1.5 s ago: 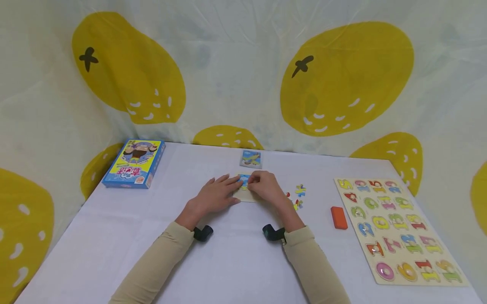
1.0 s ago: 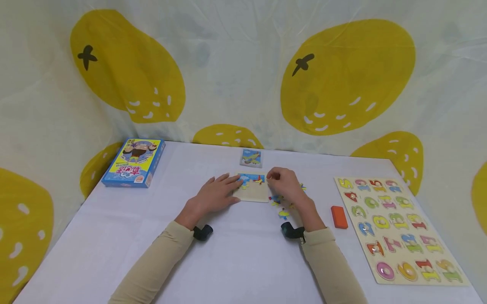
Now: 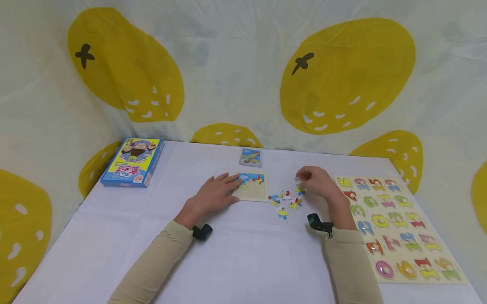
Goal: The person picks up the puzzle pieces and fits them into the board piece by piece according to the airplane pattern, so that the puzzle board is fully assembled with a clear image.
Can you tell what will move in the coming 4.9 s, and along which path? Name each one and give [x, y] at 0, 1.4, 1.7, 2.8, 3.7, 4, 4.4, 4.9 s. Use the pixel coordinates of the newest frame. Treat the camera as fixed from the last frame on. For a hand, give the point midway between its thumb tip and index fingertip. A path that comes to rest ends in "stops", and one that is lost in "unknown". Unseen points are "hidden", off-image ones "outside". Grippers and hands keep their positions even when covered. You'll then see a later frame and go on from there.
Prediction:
yellow and blue airplane-body puzzle piece: [301, 192] [287, 181] [276, 184] [252, 188] stops
right hand: [304, 182] [296, 177] [285, 184] [261, 183] stops

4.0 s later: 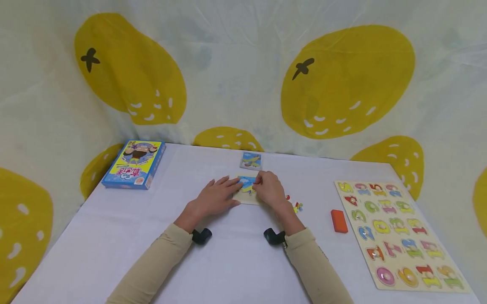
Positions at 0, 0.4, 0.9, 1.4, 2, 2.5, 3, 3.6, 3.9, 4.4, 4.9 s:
right hand: [259, 186] [260, 187] [260, 187] [265, 183] [276, 179] [283, 187] [285, 213] [286, 217] [288, 213] [291, 202] [277, 205]

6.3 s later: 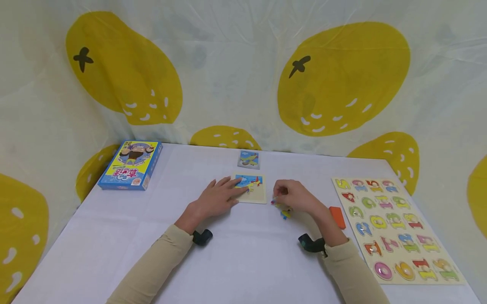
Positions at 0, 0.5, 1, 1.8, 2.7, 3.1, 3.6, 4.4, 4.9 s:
blue puzzle piece with yellow and red marks: [275, 201] [268, 193] [263, 188] [257, 188] stops
right hand: [280, 200] [274, 192] [272, 183] [264, 184] [265, 188] [265, 188] [265, 188] [284, 189] [288, 196]

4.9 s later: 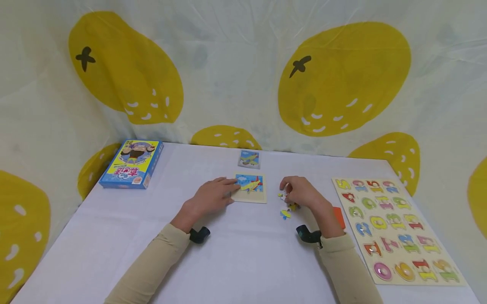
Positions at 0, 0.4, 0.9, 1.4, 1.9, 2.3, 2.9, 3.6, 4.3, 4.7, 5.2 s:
pale puzzle piece with red patch: [284, 196] [281, 193] [253, 194] [245, 194] [241, 194] stops
right hand: [288, 196] [286, 193] [261, 192] [251, 191] [247, 192] [246, 193] [248, 194] [264, 193] [297, 205] [299, 207] [303, 204]

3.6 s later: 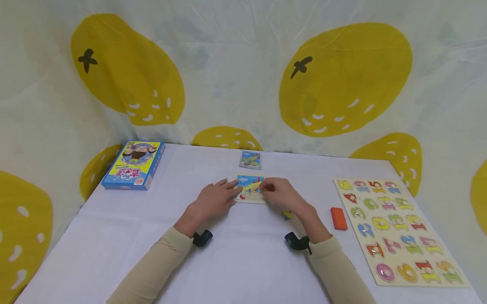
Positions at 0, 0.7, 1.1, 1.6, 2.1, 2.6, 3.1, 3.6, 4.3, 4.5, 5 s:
yellow, red and blue puzzle piece: [295, 207] [294, 207] [295, 208] [297, 204] [285, 195] [275, 194] [265, 194] [250, 193] stops
right hand: [266, 194] [299, 206] [301, 208] [305, 205] [291, 196] [284, 192] [272, 191] [258, 193] stops

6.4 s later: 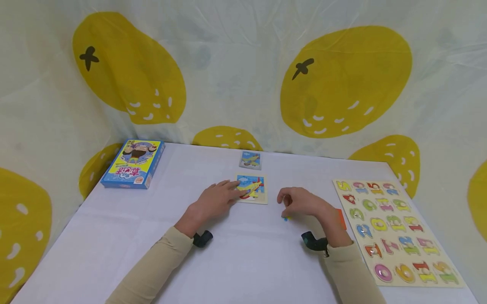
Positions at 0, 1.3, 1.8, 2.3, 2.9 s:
light blue puzzle piece with yellow stripe: [286, 217] [284, 215] [278, 212] [268, 199] [259, 196]
right hand: [286, 210] [289, 216] [285, 211] [274, 198] [267, 193]

